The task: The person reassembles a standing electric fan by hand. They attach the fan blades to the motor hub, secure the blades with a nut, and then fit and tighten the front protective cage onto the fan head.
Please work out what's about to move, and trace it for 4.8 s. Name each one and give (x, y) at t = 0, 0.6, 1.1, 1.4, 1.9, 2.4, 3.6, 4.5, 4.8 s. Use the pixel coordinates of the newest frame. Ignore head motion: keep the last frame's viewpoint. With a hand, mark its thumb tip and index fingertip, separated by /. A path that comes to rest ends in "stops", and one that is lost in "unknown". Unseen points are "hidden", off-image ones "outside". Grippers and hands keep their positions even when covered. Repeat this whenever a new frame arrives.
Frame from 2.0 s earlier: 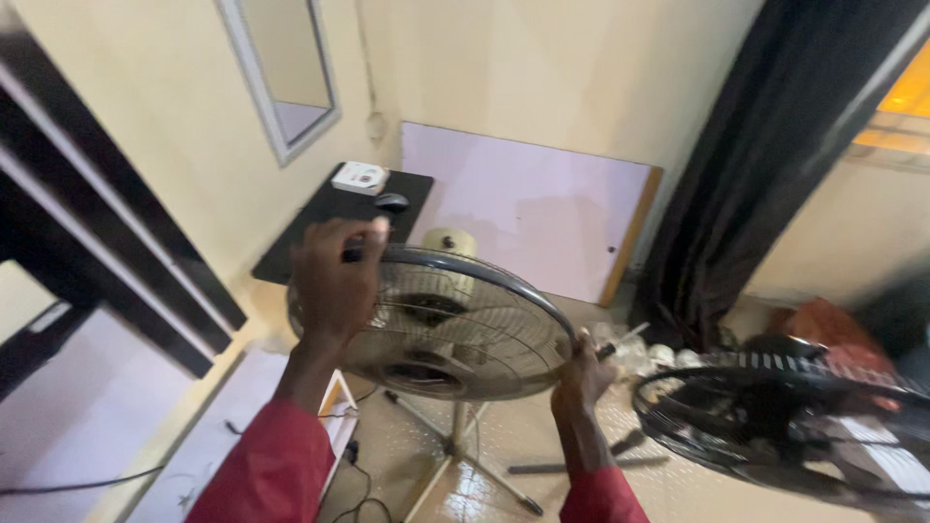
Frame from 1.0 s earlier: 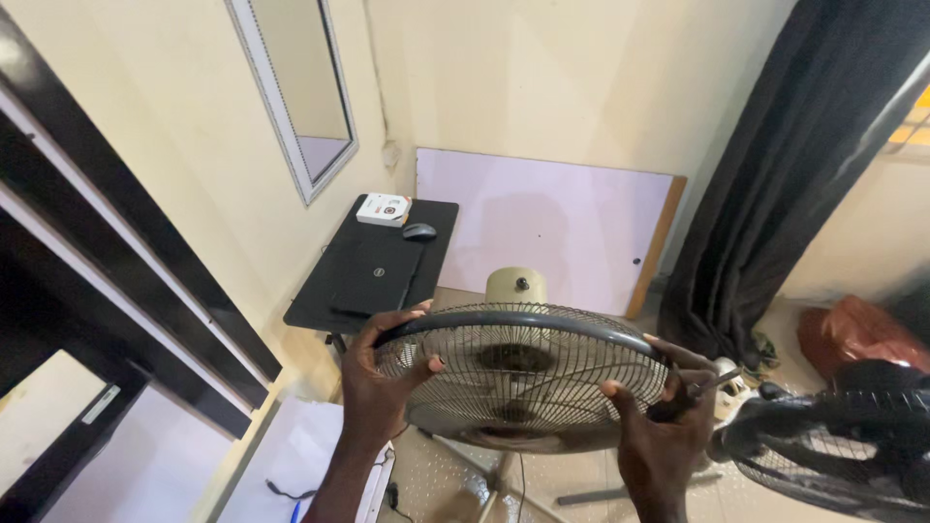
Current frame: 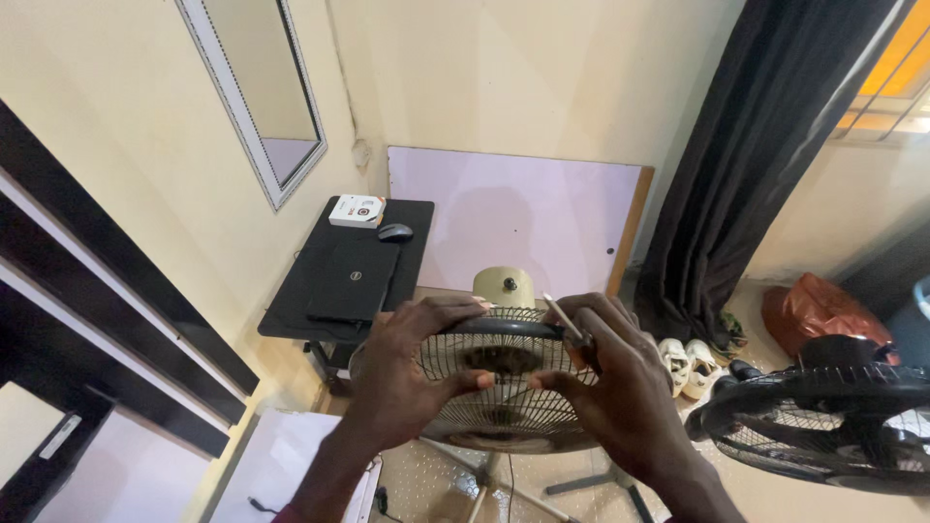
round wire front fan grille: (501, 389) (503, 394) (508, 395) (508, 392) (526, 385) (524, 382) (514, 380) (506, 383) (507, 384)
black-handled screwdriver: (573, 330) (557, 331) (572, 357) (558, 399) (703, 383) (711, 382) (704, 413) (686, 417) (678, 419)
left hand: (502, 385)/(478, 311) (489, 357)/(477, 320) (503, 376)/(480, 322) (503, 373)/(476, 322) (484, 398)/(428, 308) (475, 391)/(418, 315) (450, 391)/(393, 317) (364, 380)/(360, 354) (403, 417)/(357, 372)
right hand: (522, 383)/(545, 319) (507, 366)/(536, 340) (531, 347)/(552, 361) (525, 349)/(547, 368) (612, 392)/(659, 368) (606, 376)/(651, 378) (623, 402)/(669, 401) (635, 412)/(655, 407) (629, 416)/(655, 404)

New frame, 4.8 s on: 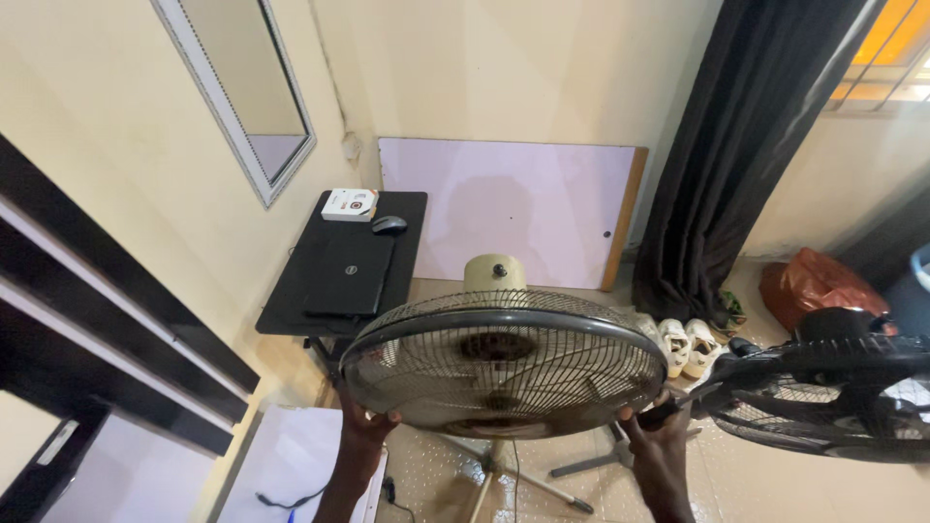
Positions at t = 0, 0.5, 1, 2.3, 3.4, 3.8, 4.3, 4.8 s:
round wire front fan grille: (501, 378) (504, 375) (508, 413) outside outside outside outside outside
black-handled screwdriver: (674, 407) (642, 413) (642, 430) outside outside outside outside outside
left hand: (398, 415)/(351, 371) (417, 425)/(364, 389) (393, 435)/(368, 421) outside outside outside outside outside
right hand: (624, 406)/(651, 392) (595, 409)/(627, 392) (657, 413)/(617, 417) outside outside outside outside outside

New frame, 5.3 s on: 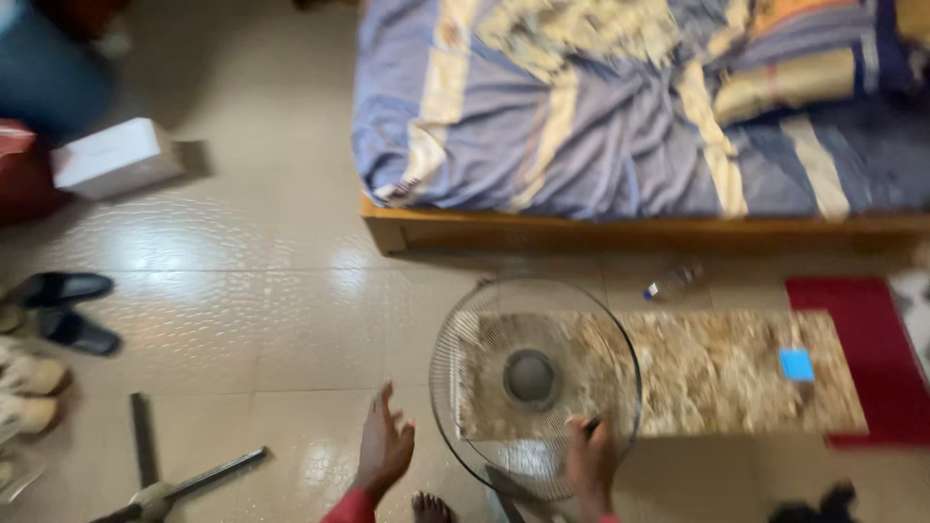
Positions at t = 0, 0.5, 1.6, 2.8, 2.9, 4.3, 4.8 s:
black-handled screwdriver: (593, 423) (327, 513) hidden hidden hidden hidden hidden
left hand: (408, 424)/(387, 382) outside unknown
right hand: (577, 419)/(583, 429) outside unknown

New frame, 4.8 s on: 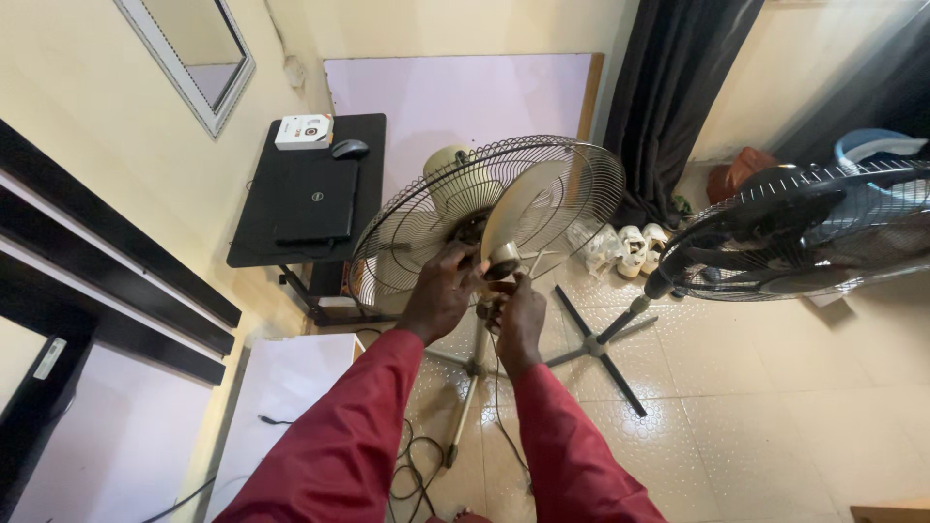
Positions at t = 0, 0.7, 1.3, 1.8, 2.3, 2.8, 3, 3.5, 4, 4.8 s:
black-handled screwdriver: (529, 276) (528, 276) (529, 277) (527, 281) (520, 275) (535, 296) (549, 310) (623, 324) (790, 413) outside
round black blade nut: (501, 272) (500, 266) (502, 269) (499, 272) (502, 269) (500, 287) (511, 297) (586, 317) (785, 410) outside
beige three-blade fan propeller: (503, 251) (501, 248) (502, 251) (500, 252) (499, 250) (497, 254) (501, 256) (486, 266) stops
left hand: (485, 266)/(476, 252) (482, 266)/(474, 247) (483, 266)/(476, 252) (484, 266)/(475, 253) (480, 266)/(472, 253) (477, 270)/(474, 256) (479, 270)/(476, 257) (562, 321)/(547, 305) (776, 396)/(766, 401) (825, 517)/(831, 515)
right hand: (517, 270)/(497, 280) (502, 271)/(503, 281) (493, 277)/(507, 279) (503, 274)/(510, 288) (491, 278)/(499, 282) (514, 291)/(509, 299) (526, 294)/(522, 297) (597, 309)/(595, 311) (769, 409)/(771, 390) outside

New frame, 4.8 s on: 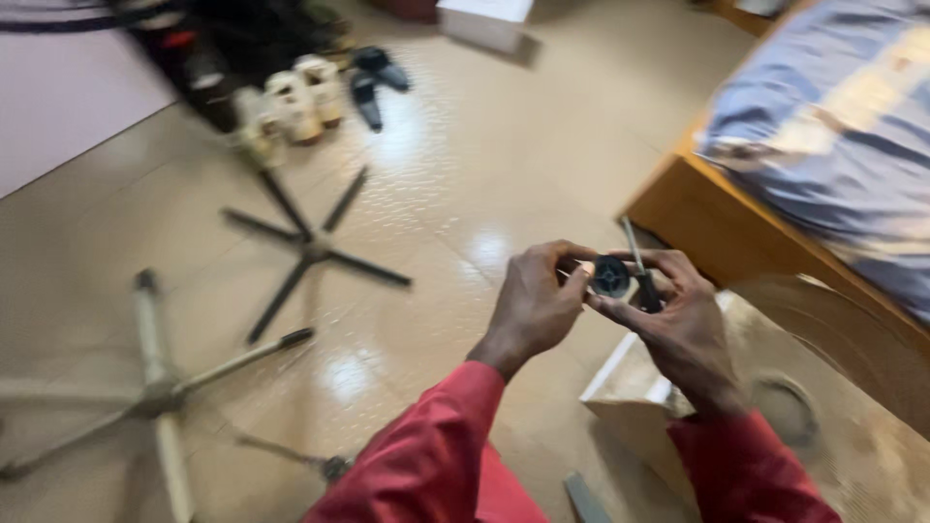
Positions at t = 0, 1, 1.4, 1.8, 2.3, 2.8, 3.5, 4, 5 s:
black-handled screwdriver: (641, 273) outside outside outside hidden hidden hidden hidden hidden
round black blade nut: (609, 276) outside outside outside hidden hidden hidden hidden hidden
cream standing fan with rear grille: (157, 400) (157, 400) (157, 400) (157, 400) (157, 400) (157, 400) (157, 400) outside outside
left hand: (586, 269)/(593, 258) outside outside outside (904, 488)/(920, 411) unknown
right hand: (591, 303)/(611, 261) outside outside outside outside outside outside outside outside

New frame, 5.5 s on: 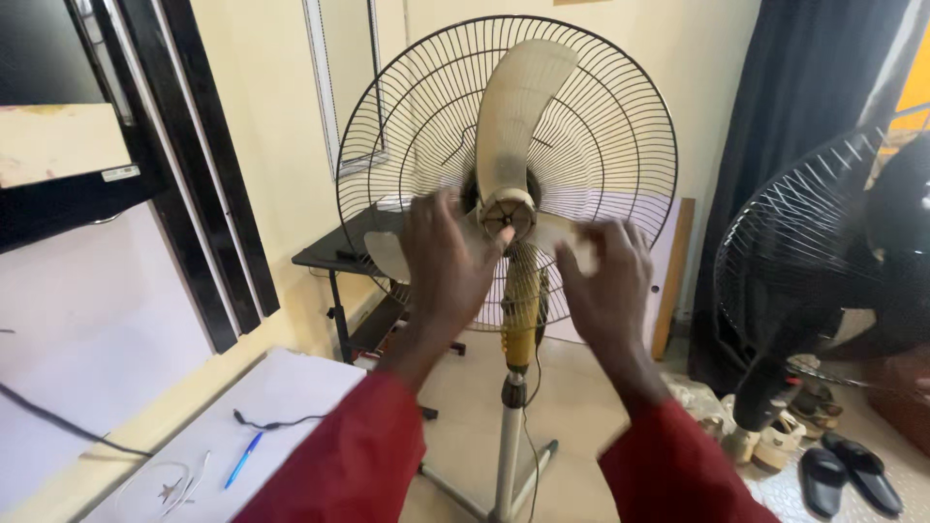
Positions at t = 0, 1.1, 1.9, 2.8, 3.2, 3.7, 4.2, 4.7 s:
left hand: (510, 230)/(457, 189) (521, 231)/(488, 210) (513, 249)/(488, 203) (509, 229)/(508, 187) (500, 225)/(489, 156) (512, 232)/(486, 203) (503, 228)/(490, 206) (504, 231)/(491, 205)
right hand: (561, 247)/(583, 235) (521, 241)/(536, 206) (501, 240)/(513, 199) (516, 238)/(522, 227) (528, 231)/(522, 220) (523, 237)/(510, 232) (516, 249)/(514, 263) (512, 236)/(534, 186)

